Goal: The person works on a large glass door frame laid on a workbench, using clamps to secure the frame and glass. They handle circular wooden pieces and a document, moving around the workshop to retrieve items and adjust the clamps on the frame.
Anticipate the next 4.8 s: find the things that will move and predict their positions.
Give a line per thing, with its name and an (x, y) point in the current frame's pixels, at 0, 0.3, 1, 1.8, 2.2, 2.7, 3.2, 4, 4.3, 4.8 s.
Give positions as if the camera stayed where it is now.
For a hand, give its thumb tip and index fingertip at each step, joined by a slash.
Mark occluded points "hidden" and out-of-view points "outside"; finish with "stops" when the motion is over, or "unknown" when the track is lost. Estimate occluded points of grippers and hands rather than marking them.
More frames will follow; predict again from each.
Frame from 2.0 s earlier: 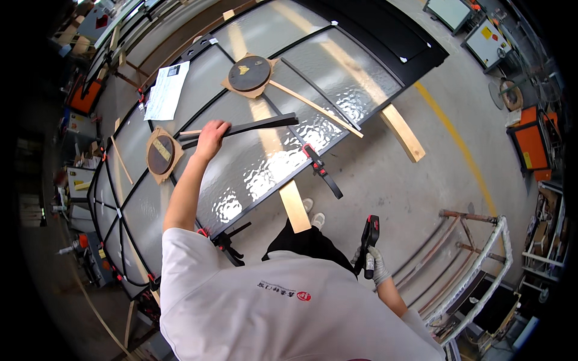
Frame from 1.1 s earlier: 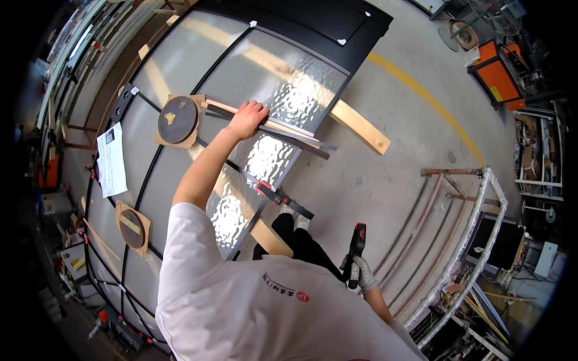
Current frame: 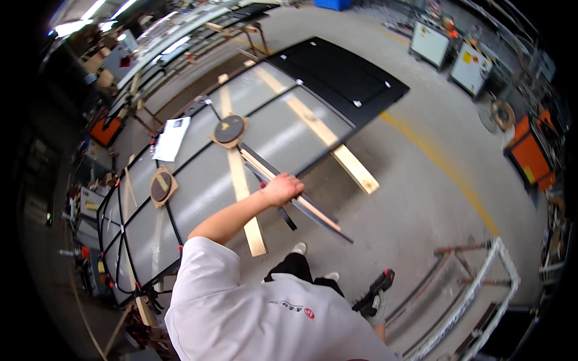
bundle of black and wooden strips: (291, 192) (287, 183) (317, 146) (302, 154) (300, 155) (304, 145) stops
black spring clamp with red tips: (376, 291) (377, 268) (392, 244) (392, 216) (384, 205) (395, 157) (357, 134) (300, 155) (315, 142) (344, 116)
left hand: (292, 196)/(295, 191) (291, 184)/(292, 181) (308, 147)/(313, 141) (300, 151)/(301, 150) (296, 154)/(306, 142) (381, 180)/(375, 171) (361, 147)/(363, 150) (308, 156)/(306, 160) (331, 120)/(325, 120) (370, 111)/(359, 110)
right hand: (382, 292)/(369, 293) (383, 270)/(369, 273) (400, 251)/(382, 254) (400, 224)/(387, 230) (394, 214)/(380, 220) (391, 171)/(390, 174) (420, 179)/(415, 181) (430, 155)/(430, 161) (429, 148)/(429, 153) (443, 128)/(441, 132)

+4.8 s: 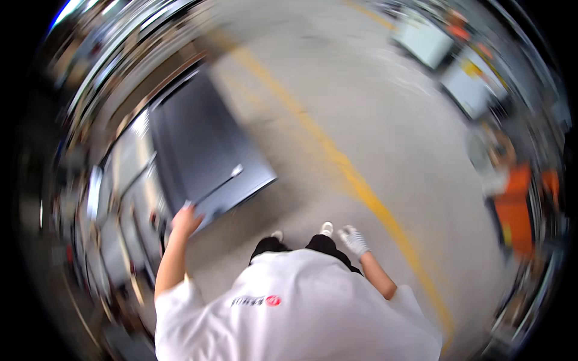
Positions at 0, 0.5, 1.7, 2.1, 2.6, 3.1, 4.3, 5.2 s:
bundle of black and wooden strips: (140, 248) (140, 248) (162, 295) (200, 340) outside outside outside (98, 358)
black spring clamp with red tips: (163, 226) (157, 226) (151, 229) (155, 223) (137, 310) (139, 339) (117, 343) (107, 345)
left hand: (196, 216)/(188, 209) (187, 266)/(175, 267) (183, 297)/(182, 297) (215, 332)/(215, 332) (204, 360)/(202, 360) outside outside (97, 354)/(100, 356)
right hand: (338, 231)/(341, 229) (310, 223)/(312, 222) (174, 231)/(174, 218) (175, 221)/(173, 216) (156, 305)/(152, 301) (151, 335)/(150, 331) (125, 340)/(125, 339) (114, 345)/(115, 344)

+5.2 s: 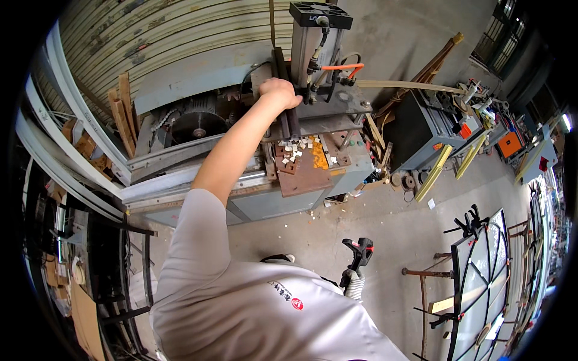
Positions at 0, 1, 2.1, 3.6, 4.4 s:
black spring clamp with red tips: (359, 253) (369, 52) hidden hidden hidden
left hand: (300, 98)/(281, 93) (322, 79)/(326, 71) (461, 228)/(476, 204) (419, 321)/(412, 320) (426, 323)/(418, 322)
right hand: (349, 270)/(349, 268) (381, 183)/(425, 141) (367, 333)/(373, 328) (435, 316)/(430, 315) (418, 316)/(415, 317)

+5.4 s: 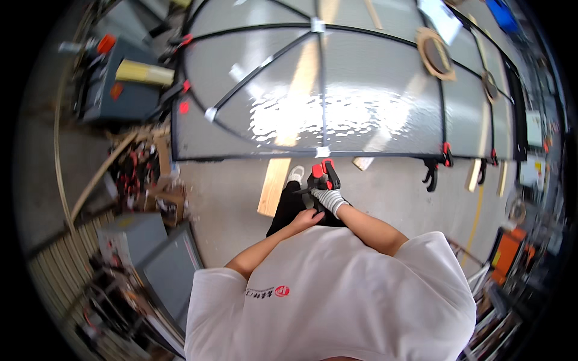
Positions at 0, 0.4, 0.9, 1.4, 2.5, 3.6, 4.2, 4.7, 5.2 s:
black and red bar clamp: (322, 180) (337, 200) (309, 193) (253, 202) (207, 185) stops
black and red bar clamp: (436, 167) (436, 167) (436, 167) (436, 167) (436, 167) (432, 160) stops
left hand: (324, 216)/(314, 218) (327, 222)/(320, 215) (313, 215)/(309, 211) (244, 223)/(243, 219) (381, 202)/(372, 197) (425, 176)/(419, 176) (424, 178)/(418, 177) (418, 178)/(413, 176) (418, 176)/(410, 176)
right hand: (311, 189)/(314, 184) (342, 201)/(344, 200) (358, 240)/(353, 237) (351, 237)/(350, 236) (437, 169)/(431, 169) (423, 165)/(420, 167) (421, 164)/(421, 168) (416, 162)/(416, 165) (429, 160)/(430, 160)

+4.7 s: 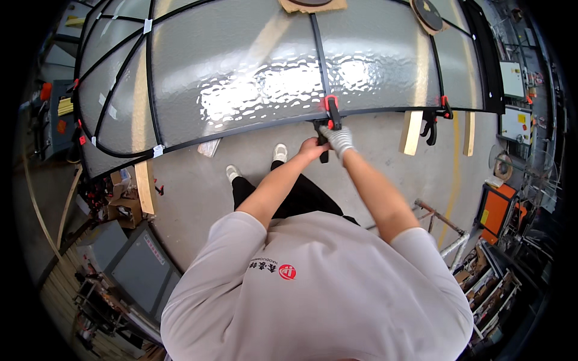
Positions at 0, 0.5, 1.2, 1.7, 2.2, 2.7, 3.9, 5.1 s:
black and red bar clamp: (327, 128) (327, 127) (279, 158) (167, 205) hidden hidden hidden hidden
black and red bar clamp: (434, 120) (434, 120) (434, 120) (434, 120) (434, 120) (434, 120) (435, 114) (421, 118)
left hand: (328, 147)/(325, 146) (329, 146)/(322, 146) (271, 179)/(261, 172) (151, 223)/(147, 219) (189, 215)/(185, 209) (304, 190)/(302, 181) (426, 135)/(415, 137) (409, 142)/(403, 141)
right hand: (320, 128)/(325, 132) (325, 125)/(330, 125) (311, 180)/(315, 181) (261, 208)/(265, 203) (264, 220)/(269, 216) (348, 210)/(344, 212) (418, 120)/(414, 124) (405, 125)/(404, 118)

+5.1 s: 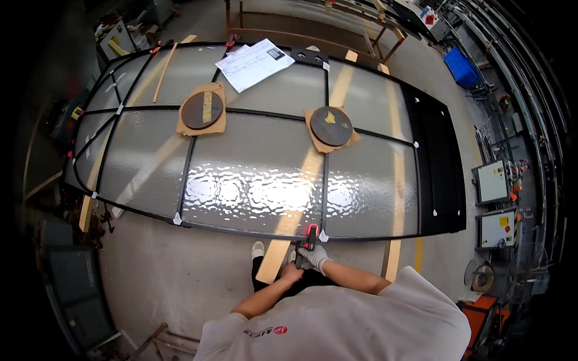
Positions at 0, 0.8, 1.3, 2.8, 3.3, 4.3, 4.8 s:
black and red bar clamp: (305, 246) (309, 257) (277, 296) (91, 245) hidden hidden hidden
left hand: (303, 270)/(299, 268) (299, 281)/(293, 280) (275, 298)/(267, 299) (94, 254)/(95, 259) (118, 251)/(118, 251) (280, 251)/(286, 245) (366, 257)/(378, 247)
right hand: (298, 252)/(304, 245) (300, 253)/(303, 251) (286, 283)/(286, 281) (143, 250)/(148, 252) (148, 274)/(154, 275) (264, 308)/(263, 307) (301, 323)/(301, 323)

